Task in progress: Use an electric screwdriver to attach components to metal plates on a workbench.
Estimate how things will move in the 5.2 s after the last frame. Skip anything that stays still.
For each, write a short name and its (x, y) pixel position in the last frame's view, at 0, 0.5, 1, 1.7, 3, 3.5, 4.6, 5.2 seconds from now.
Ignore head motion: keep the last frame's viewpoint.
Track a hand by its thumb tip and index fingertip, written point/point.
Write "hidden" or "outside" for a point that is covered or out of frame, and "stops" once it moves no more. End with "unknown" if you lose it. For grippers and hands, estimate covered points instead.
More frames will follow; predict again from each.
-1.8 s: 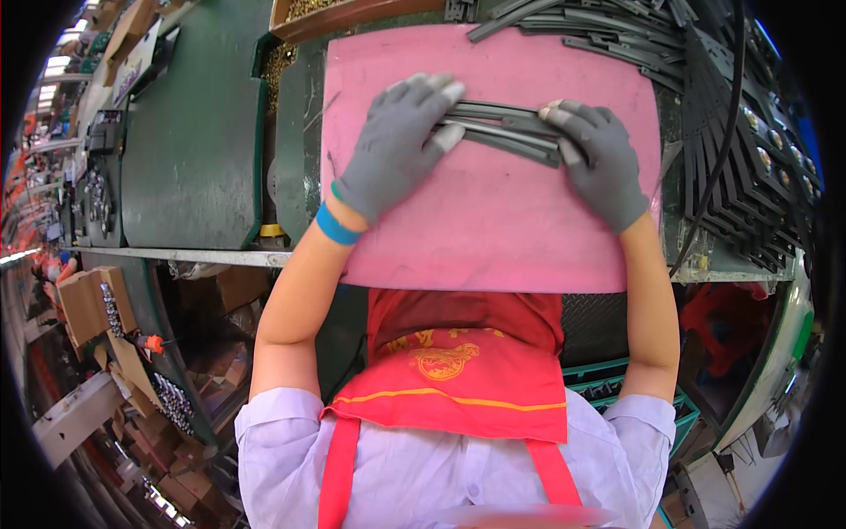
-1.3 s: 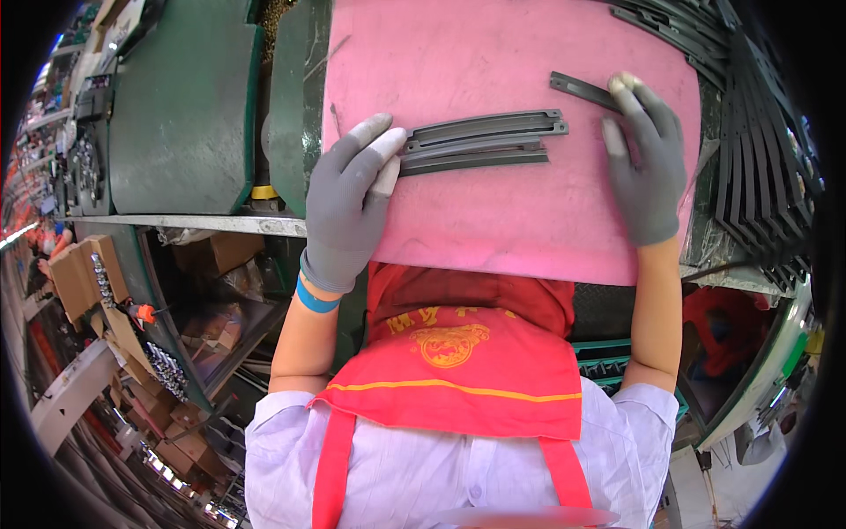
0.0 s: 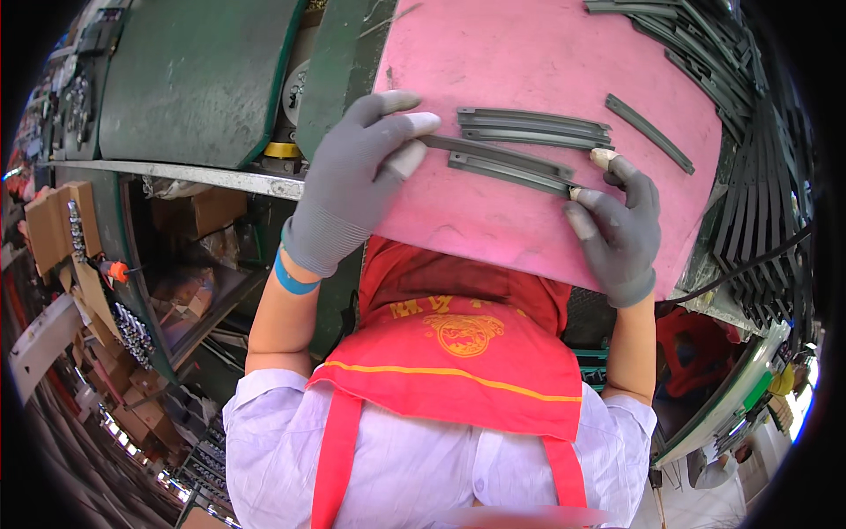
curved gray metal strip: (534, 118) (534, 118) (534, 118) (534, 118) (499, 74) (487, 19) stops
curved gray metal strip: (537, 135) (537, 135) (537, 135) (543, 136) (493, 83) (492, 36) stops
curved gray metal strip: (500, 155) (525, 160) (525, 158) (581, 187) stops
curved gray metal strip: (513, 175) (536, 183) (544, 184) (579, 206) stops
left hand: (412, 141)/(425, 120) (459, 156)/(473, 134) (446, 154)/(458, 134) (477, 150)/(484, 131) (421, 74)/(437, 45) (589, 185)/(613, 174) (499, 91)/(505, 69) (472, 164)/(494, 137)
right hand: (572, 208)/(582, 191) (595, 214)/(600, 197) (623, 193)/(627, 170) (613, 176)/(613, 154) (702, 101)/(717, 87) (693, 86)/(704, 73) (618, 151)/(627, 126) (620, 167)/(628, 143)

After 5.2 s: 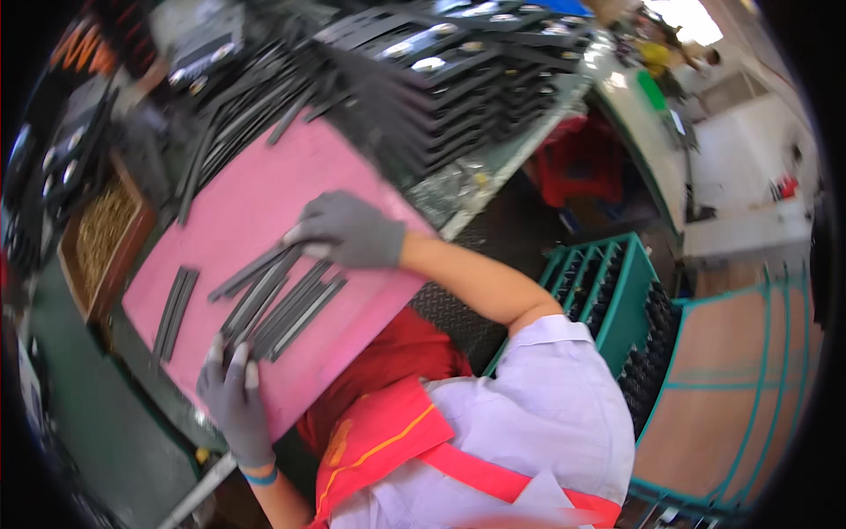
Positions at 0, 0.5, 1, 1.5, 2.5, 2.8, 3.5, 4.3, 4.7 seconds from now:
curved gray metal strip: (168, 315) (168, 315) (168, 315) (168, 315) (168, 315) (168, 315) (168, 315) (171, 292) (178, 301)
curved gray metal strip: (180, 315) (180, 315) (180, 315) (180, 315) (180, 315) (180, 315) (180, 315) (183, 298) (192, 306)
curved gray metal strip: hidden (287, 288) (317, 272) (330, 258) stops
curved gray metal strip: hidden (269, 278) (275, 275) (280, 273) (196, 314) (187, 310) (187, 310) (188, 308) hidden
curved gray metal strip: (251, 271) (259, 253) (249, 244) (249, 244) (249, 244) (249, 244) (237, 289) (201, 308) hidden
curved gray metal strip: hidden (276, 249) (282, 226) (285, 224) (289, 231) (282, 235) (246, 291) (208, 312) hidden
curved gray metal strip: hidden (253, 276) (253, 276) (253, 276) (253, 276) (253, 276) (247, 301) (209, 320) hidden
left hand: (252, 368)/(242, 344) (239, 356)/(227, 342) (251, 336)/(245, 322) (242, 346)/(238, 337) (180, 367)/(172, 363) (200, 337)/(190, 326) (239, 343)/(225, 323) (214, 335)/(163, 308) (240, 359)/(210, 349)
right hand: (309, 251)/(292, 238) (314, 214)/(302, 204) (317, 195)/(304, 183) (330, 222)/(315, 213) (330, 195)/(314, 183) (322, 206)/(307, 196) (277, 261)/(251, 254) (257, 316)/(239, 314) (191, 320)/(182, 319)

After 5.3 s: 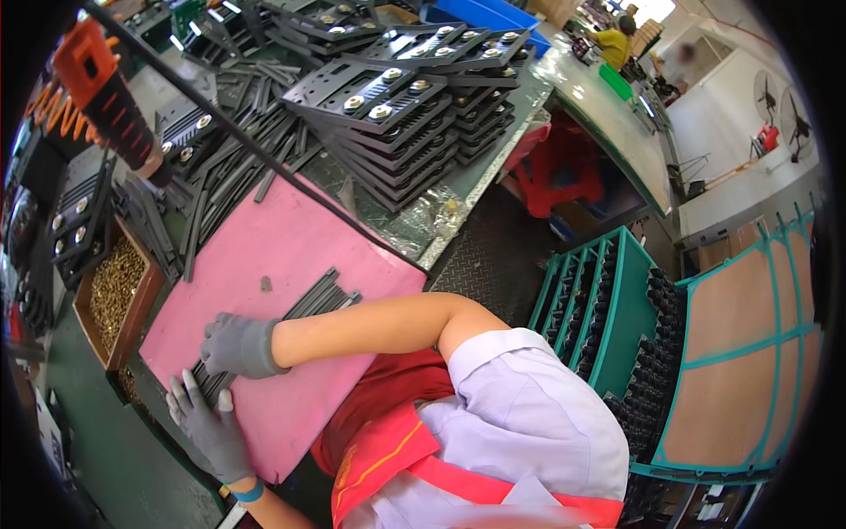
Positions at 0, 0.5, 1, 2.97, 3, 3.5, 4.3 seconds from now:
gray metal panel with two brass terminals: (360, 95) hidden hidden hidden hidden (349, 103) (249, 311)
curved gray metal strip: (200, 366) (208, 376) (202, 379) (169, 340) stops
left hand: (219, 392)/(179, 377) (272, 413)/(224, 400) (270, 413)/(227, 397) (340, 367)/(308, 345) (341, 364)/(310, 339) (249, 358)/(213, 323) (181, 347)/(204, 323)
right hand: (232, 367)/(226, 367) (265, 359)/(255, 363) (235, 336)/(223, 343) (359, 235)/(340, 230) (372, 210)/(353, 201) (429, 96)/(388, 80) (361, 310)/(344, 317)

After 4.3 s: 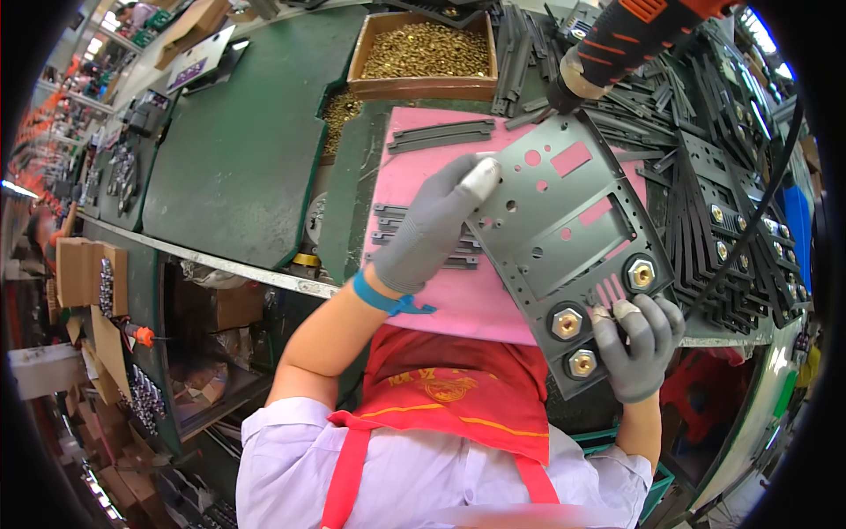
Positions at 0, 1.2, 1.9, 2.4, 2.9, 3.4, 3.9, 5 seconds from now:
gray metal panel with two brass terminals: (560, 218) (421, 225) stops
gray metal panel with two brass terminals: (579, 298) (547, 240) (547, 240) (547, 240) (547, 240) (547, 240) (547, 240) (547, 255)
orange and black electric screwdriver: (621, 40) (621, 40) (702, 122) (701, 183) (702, 257) (683, 279) (680, 281) (660, 226)
handful of brass screws: hidden hidden hidden (408, 77) (523, 256) (540, 288) (548, 283) hidden
left hand: (481, 161)/(505, 171) (424, 43)/(407, 39) (428, 28)/(406, 30) (406, 69)/(409, 68) (550, 245)/(562, 245) (559, 236)/(576, 271) (560, 231)/(584, 261) (533, 340)/(541, 326)
right hand: (607, 319)/(604, 312) (729, 137)/(754, 115) (658, 101)/(666, 91) (653, 162)/(655, 159) (765, 265)/(751, 239) (758, 299)/(754, 279) (758, 317)/(756, 304) (671, 288)/(667, 227)

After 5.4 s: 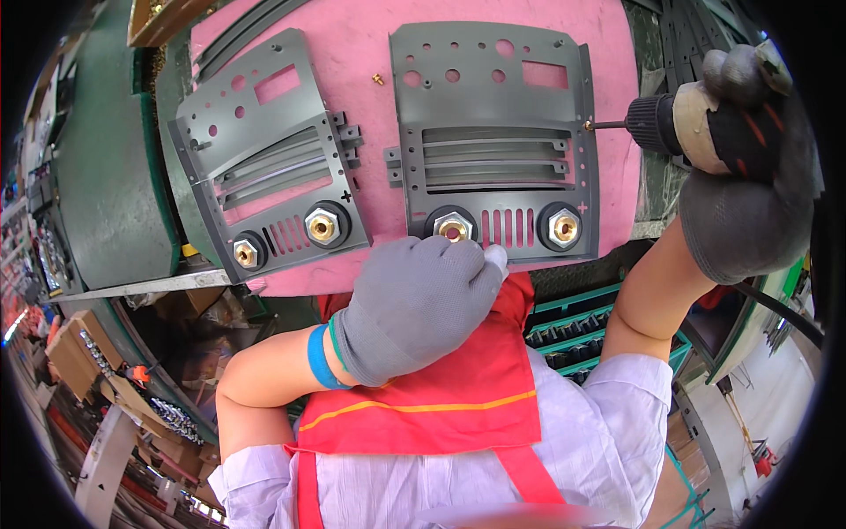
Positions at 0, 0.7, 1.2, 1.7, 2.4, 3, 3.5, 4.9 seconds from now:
orange and black electric screwdriver: (707, 128) (686, 119) (675, 100) (709, 145) hidden hidden hidden (731, 218)
handful of brass screws: hidden hidden hidden hidden (465, 173) (484, 187) (484, 193) hidden
left hand: (489, 277)/(490, 261) (494, 263)/(493, 244) (525, 131)/(512, 77) (548, 110)/(537, 69) (478, 85)/(528, 111) (470, 84)/(559, 131) (464, 89)/(556, 131) (464, 279)/(479, 255)
right hand: (762, 287)/(771, 153) (778, 198)/(749, 129) (761, 107)/(723, 75) (788, 177)/(758, 128) unknown

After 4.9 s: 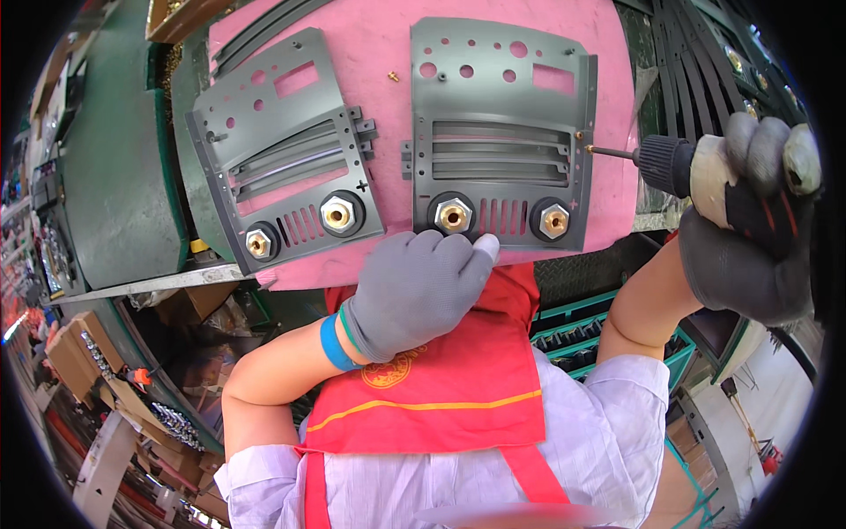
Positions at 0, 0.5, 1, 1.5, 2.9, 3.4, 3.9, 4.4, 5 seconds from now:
orange and black electric screwdriver: (720, 179) (685, 164) (669, 156) (718, 196) (722, 236) (708, 204) (678, 191) (660, 204) (719, 239)
handful of brass screws: hidden hidden hidden (485, 217) hidden hidden hidden hidden (486, 196)
left hand: (474, 271)/(489, 247) (468, 269)/(474, 250) (471, 275)/(479, 258) (511, 167)/(530, 146) (495, 107)/(549, 173) (508, 291)/(504, 240) (482, 275)/(488, 252) (487, 277)/(490, 254) (511, 127)/(532, 126)
right hand: (799, 202)/(762, 146) (772, 168)/(731, 136) (768, 191)/(726, 142) (791, 219)/(758, 171) (787, 236)/(756, 187) (783, 222)/(761, 192) (768, 196)/(743, 171) (743, 317)/(737, 214) (768, 427)/(797, 252)

